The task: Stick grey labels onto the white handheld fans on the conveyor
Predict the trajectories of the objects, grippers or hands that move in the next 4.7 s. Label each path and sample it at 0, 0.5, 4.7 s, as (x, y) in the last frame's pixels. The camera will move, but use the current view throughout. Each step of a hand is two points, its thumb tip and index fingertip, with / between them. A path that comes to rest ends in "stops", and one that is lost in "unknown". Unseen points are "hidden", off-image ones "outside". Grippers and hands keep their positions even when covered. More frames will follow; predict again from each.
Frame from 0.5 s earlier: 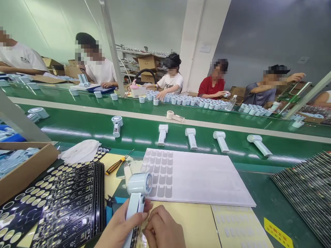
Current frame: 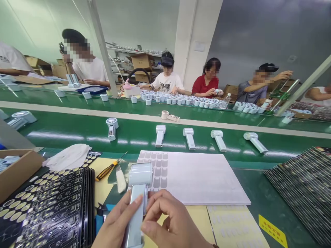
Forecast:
white handheld fan: (138, 203) (148, 186) (151, 141)
white handheld fan: (112, 128) (112, 128) (130, 212)
left hand: (141, 198)/(140, 189) (143, 182)/(144, 176) (144, 214)/(147, 208)
right hand: (143, 233)/(148, 231) (146, 212)/(149, 212) unknown

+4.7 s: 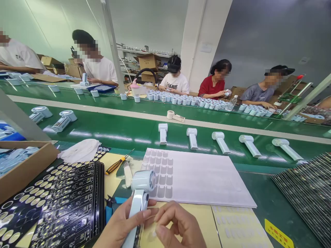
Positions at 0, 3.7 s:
white handheld fan: (139, 204) (157, 136)

